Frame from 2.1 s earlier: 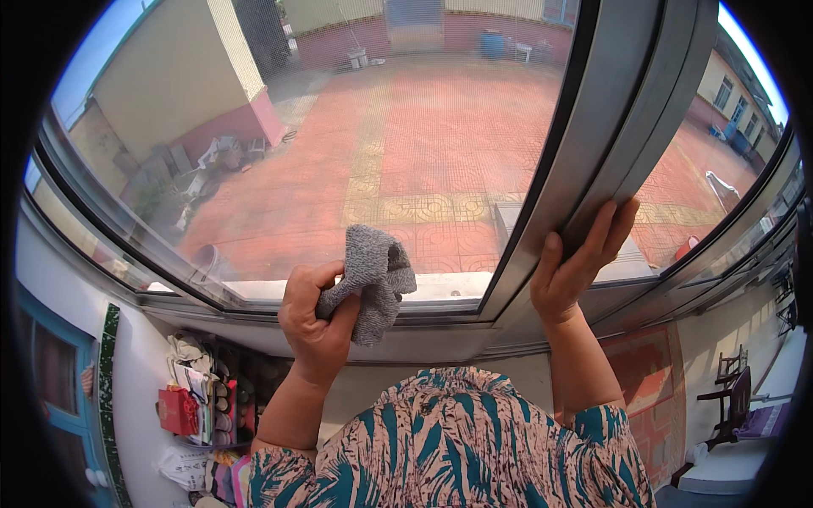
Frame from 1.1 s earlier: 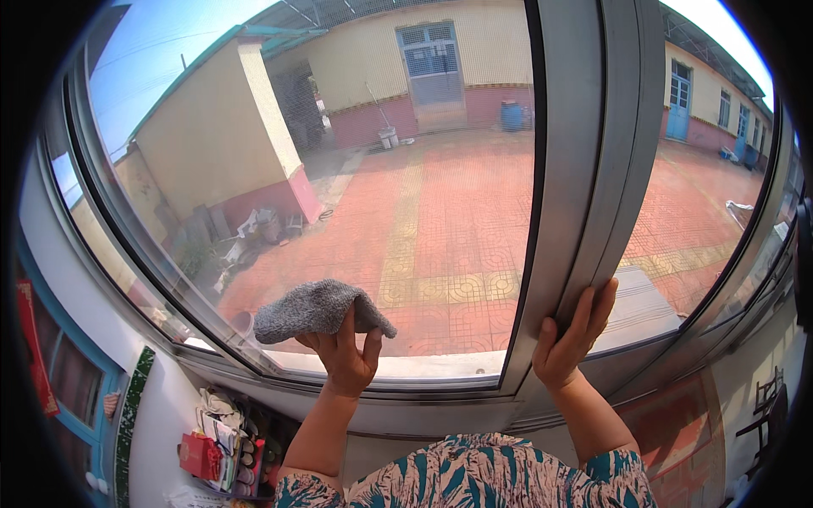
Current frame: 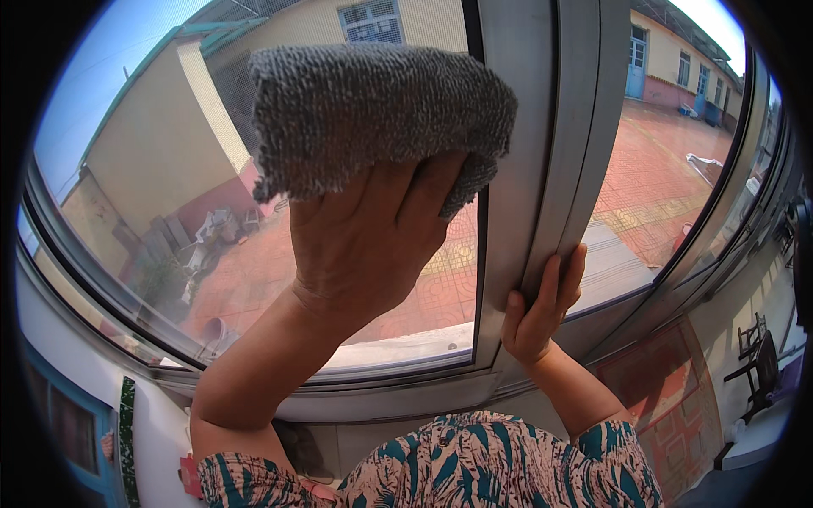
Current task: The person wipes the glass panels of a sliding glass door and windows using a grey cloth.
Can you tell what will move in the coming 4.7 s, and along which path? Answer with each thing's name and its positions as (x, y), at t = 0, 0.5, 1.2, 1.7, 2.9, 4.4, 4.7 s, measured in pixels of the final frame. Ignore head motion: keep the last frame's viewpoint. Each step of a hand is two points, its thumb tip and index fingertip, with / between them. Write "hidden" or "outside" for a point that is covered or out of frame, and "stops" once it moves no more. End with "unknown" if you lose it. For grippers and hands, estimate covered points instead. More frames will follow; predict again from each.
grey cloth: (379, 117) (448, 371) (454, 361) (318, 379) (243, 385) (138, 326) (37, 221)
left hand: (454, 200)/(452, 136) (444, 380)/(464, 362) (454, 369)/(464, 343) (348, 378)/(315, 365) (236, 373)/(237, 370) (173, 330)/(141, 314) (59, 214)/(37, 204)

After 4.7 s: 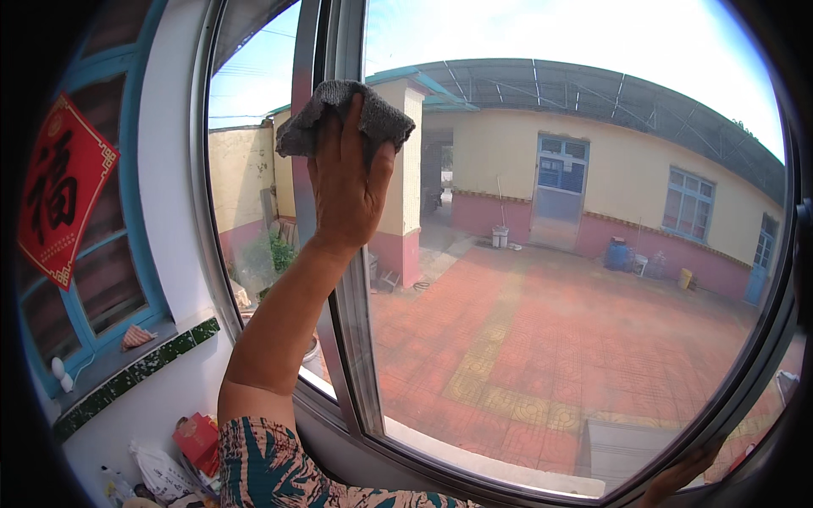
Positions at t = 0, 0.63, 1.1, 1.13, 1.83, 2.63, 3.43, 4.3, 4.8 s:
grey cloth: (343, 117) (769, 228) (323, 20) (312, 26) (655, 26) (681, 393) (748, 271) (663, 455) (753, 379)
left hand: (386, 150)/(356, 102) (759, 297)/(774, 257) (380, 7)/outside (359, 12)/(328, 10) unknown
right hand: (700, 449)/(721, 436) (694, 447)/(714, 430) (691, 457)/(713, 440) (690, 457)/(712, 441) (655, 467)/(681, 450) (635, 477)/(679, 445) (700, 290)/(734, 255) (623, 452)/(656, 433) (705, 397)/(715, 387)

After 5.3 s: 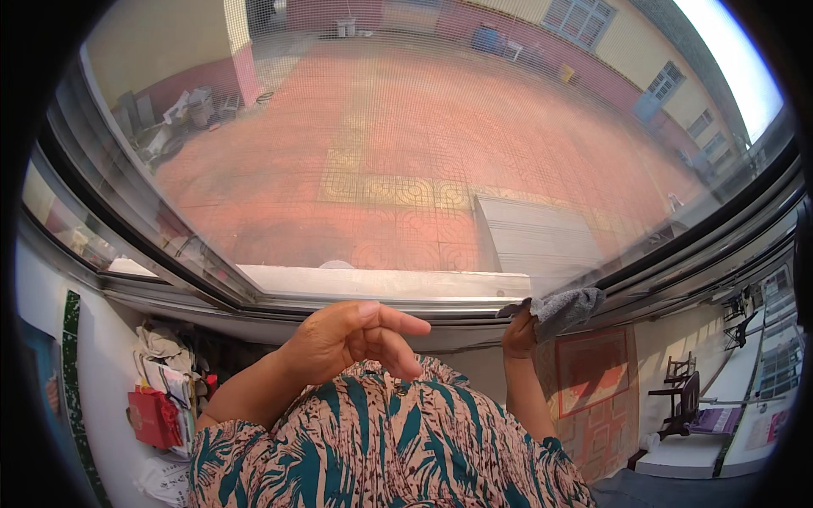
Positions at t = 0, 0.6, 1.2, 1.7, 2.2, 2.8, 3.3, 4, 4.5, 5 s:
grey cloth: (559, 310) (547, 315) (552, 294) (453, 292) (511, 233) (612, 172) (740, 225) (765, 194) outside hidden
left hand: (363, 300)/(418, 325) (347, 333)/(365, 324) (338, 340)/(352, 328) (356, 347)/(367, 333) (366, 356)/(376, 343) (328, 352)/(340, 339) (303, 346)/(313, 336) (297, 346)/(305, 336) (288, 349)/(295, 337) (275, 361)/(278, 353)
right hand: (521, 306)/(536, 293) (525, 301)/(525, 300) (499, 291)/(503, 281) (439, 296)/(452, 264) (447, 249)/(471, 211) (506, 187)/(518, 169) (687, 176)/(697, 169) (733, 158)/(748, 160) (478, 3)/outside (174, 58)/outside

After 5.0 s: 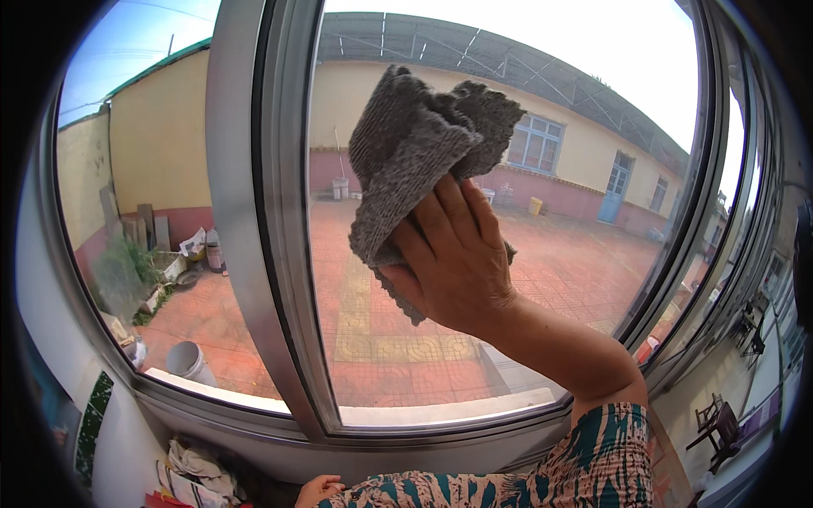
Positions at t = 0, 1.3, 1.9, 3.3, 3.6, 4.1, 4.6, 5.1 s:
grey cloth: (422, 152) (346, 436) (427, 446) (392, 448) (337, 448) (408, 439) (548, 425) (442, 438)
left hand: (334, 485)/(334, 480) outside/(333, 503) outside/(341, 504) outside outside outside (351, 506)/(354, 497) (350, 506)/(350, 500)
right hand: (393, 255)/(409, 200) (371, 441)/(353, 430) (442, 456)/(433, 449) (400, 443)/(403, 448) (344, 445)/(340, 450) (417, 428)/(405, 428) (560, 411)/(559, 407) (452, 442)/(461, 425)

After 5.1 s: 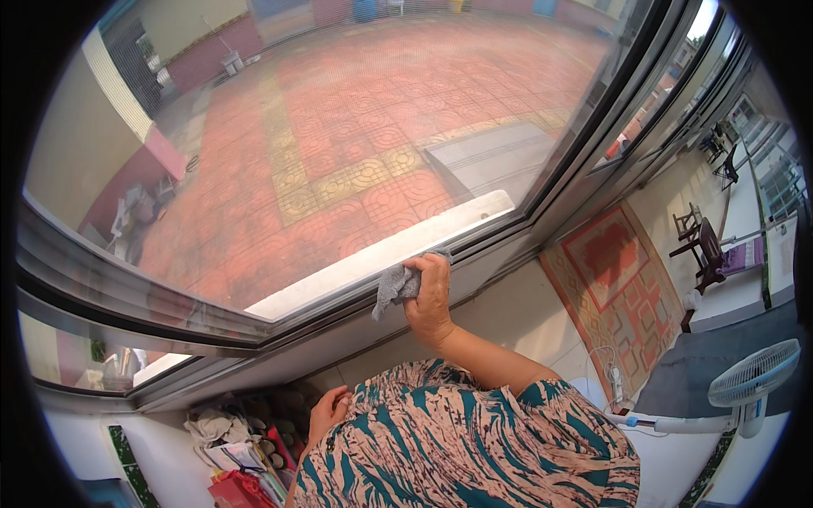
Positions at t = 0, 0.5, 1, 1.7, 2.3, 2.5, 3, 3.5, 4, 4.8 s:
grey cloth: (399, 284) (510, 208) (470, 228) (490, 189) (372, 285) (457, 171) (318, 264) (142, 197) (306, 324) (309, 407)
left hand: (345, 398)/(343, 388) (345, 398)/(344, 388) (343, 398)/(342, 389) (346, 397)/(343, 386) (357, 394)/(352, 383) (356, 400)/(351, 389) (360, 396)/(356, 384) (362, 404)/(356, 393) (344, 398)/(343, 386) (281, 395)/(291, 381)
right hand: (414, 284)/(416, 261) (491, 213)/(514, 198) (456, 238)/(486, 202) (466, 192)/(512, 156) (362, 295)/(343, 276) (426, 192)/(476, 126) (302, 298)/(275, 281) (151, 258)/(87, 235) (323, 340)/(296, 340) (325, 413)/(282, 383)

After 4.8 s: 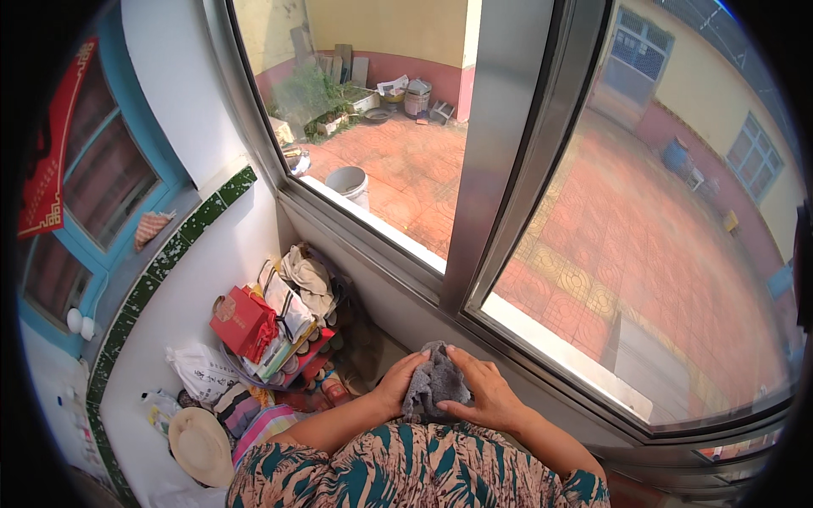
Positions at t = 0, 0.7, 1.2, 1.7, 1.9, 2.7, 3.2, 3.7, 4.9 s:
grey cloth: (434, 382) (393, 161) (441, 270) (467, 226) (481, 169) hidden hidden outside (343, 208)
left hand: (424, 349)/(440, 352) (433, 214)/(432, 191) (456, 285)/(477, 277) (476, 252)/(506, 238) (487, 202)/(517, 183) unknown
right hand: (446, 401)/(452, 352) (480, 253)/(518, 216) (500, 258)/(545, 229) (498, 258)/(550, 232) (500, 261)/(546, 233) (491, 273)/(494, 260) (483, 285)/(471, 271) (494, 311)/(485, 300) (461, 287)/(505, 250)

